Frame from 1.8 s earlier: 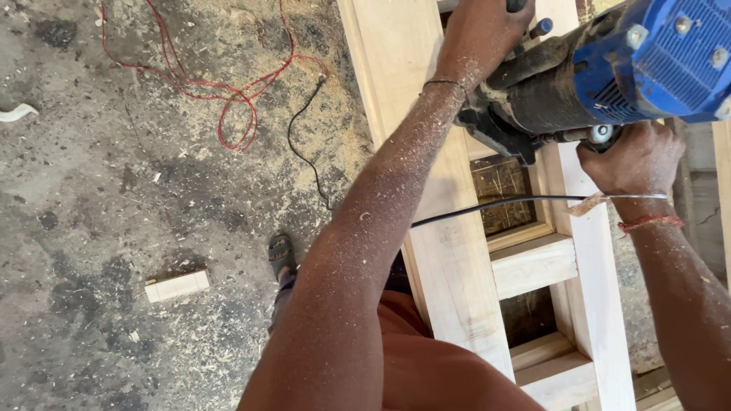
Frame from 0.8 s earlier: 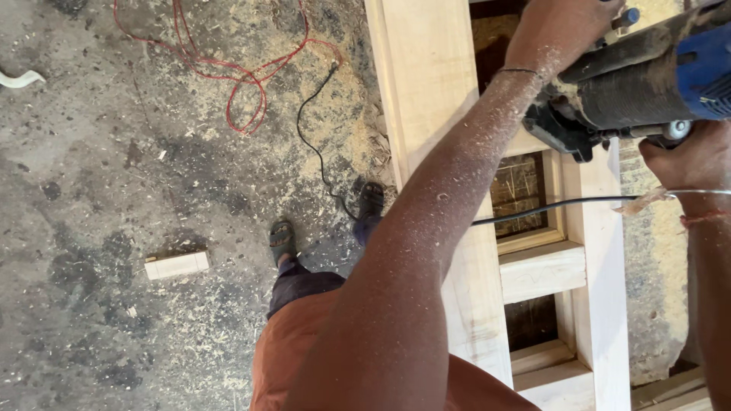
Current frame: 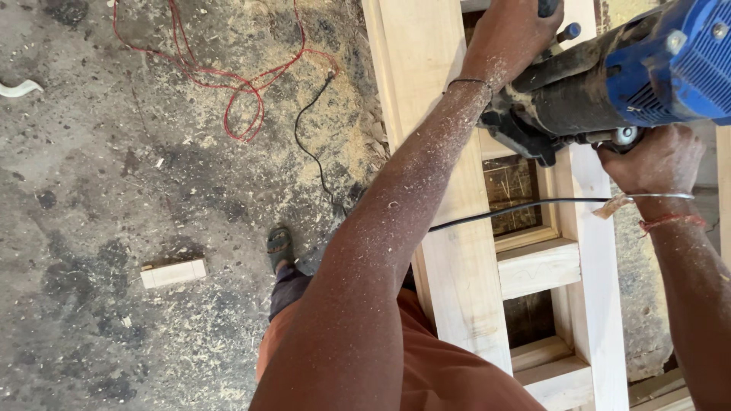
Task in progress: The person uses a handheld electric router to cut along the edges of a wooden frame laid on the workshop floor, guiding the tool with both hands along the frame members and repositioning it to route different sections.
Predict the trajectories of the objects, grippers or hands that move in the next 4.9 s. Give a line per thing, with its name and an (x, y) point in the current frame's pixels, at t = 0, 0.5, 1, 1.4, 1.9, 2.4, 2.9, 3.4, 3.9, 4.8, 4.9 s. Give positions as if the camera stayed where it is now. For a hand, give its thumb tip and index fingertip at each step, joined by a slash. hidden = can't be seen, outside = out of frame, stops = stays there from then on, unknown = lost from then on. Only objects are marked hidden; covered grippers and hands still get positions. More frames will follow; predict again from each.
blue and black electric router: (600, 82) (601, 84) (595, 85) (588, 85) (582, 88) (585, 91) (602, 82) (612, 84) (623, 90) (629, 105) (628, 104)
left hand: outside outside outside outside (549, 3)/outside (550, 1)/outside outside outside (603, 3)/outside (612, 13)/outside (607, 15)/outside
right hand: (602, 139)/(632, 129) (607, 152)/(634, 134) (602, 152)/(623, 136) (593, 150)/(615, 145) (587, 151)/(610, 148) (589, 151)/(609, 153) (615, 143)/(637, 134) (629, 144)/(650, 126) (630, 143)/(658, 121) (633, 163)/(662, 140) (630, 162)/(659, 140)

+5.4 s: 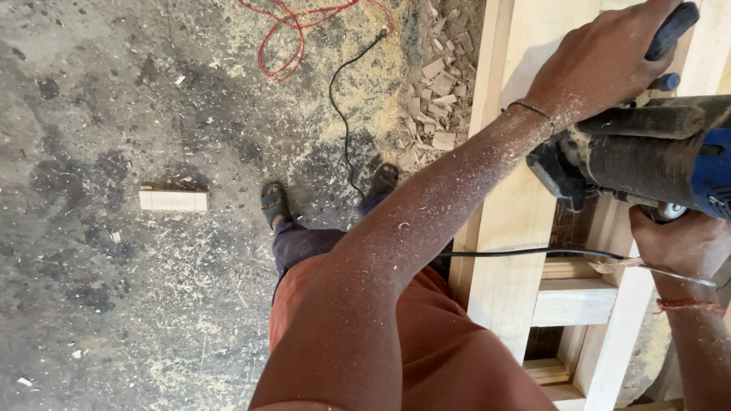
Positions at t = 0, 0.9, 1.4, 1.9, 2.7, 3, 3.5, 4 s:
blue and black electric router: (651, 154) (683, 135) (675, 142) (660, 143) (664, 152) stops
left hand: (674, 52)/outside (711, 29)/outside (698, 35)/outside (670, 45)/outside (679, 51)/outside (678, 47)/outside (695, 38)/outside (700, 38)/outside
right hand: (636, 209)/(663, 194) (670, 189)/(699, 174) (659, 194)/(693, 181) (645, 198)/(682, 177) (647, 209)/(685, 197) (648, 211)/(683, 198) (650, 209)/(682, 202) (648, 207)/(691, 194)

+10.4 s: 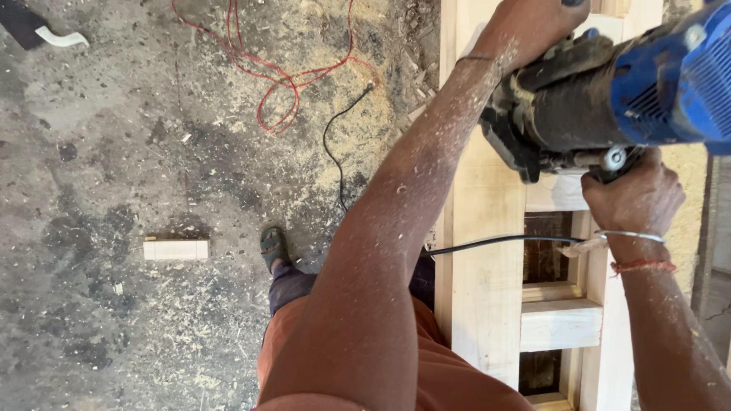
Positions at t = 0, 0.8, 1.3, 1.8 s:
blue and black electric router: (608, 100) (600, 147) (602, 168) (606, 185)
left hand: outside (577, 56)/(577, 32) (578, 81)/(573, 63) (575, 99)/(570, 79)
right hand: (594, 179)/(635, 162) (583, 214)/(615, 211) (581, 227)/(616, 213) (585, 233)/(622, 216)

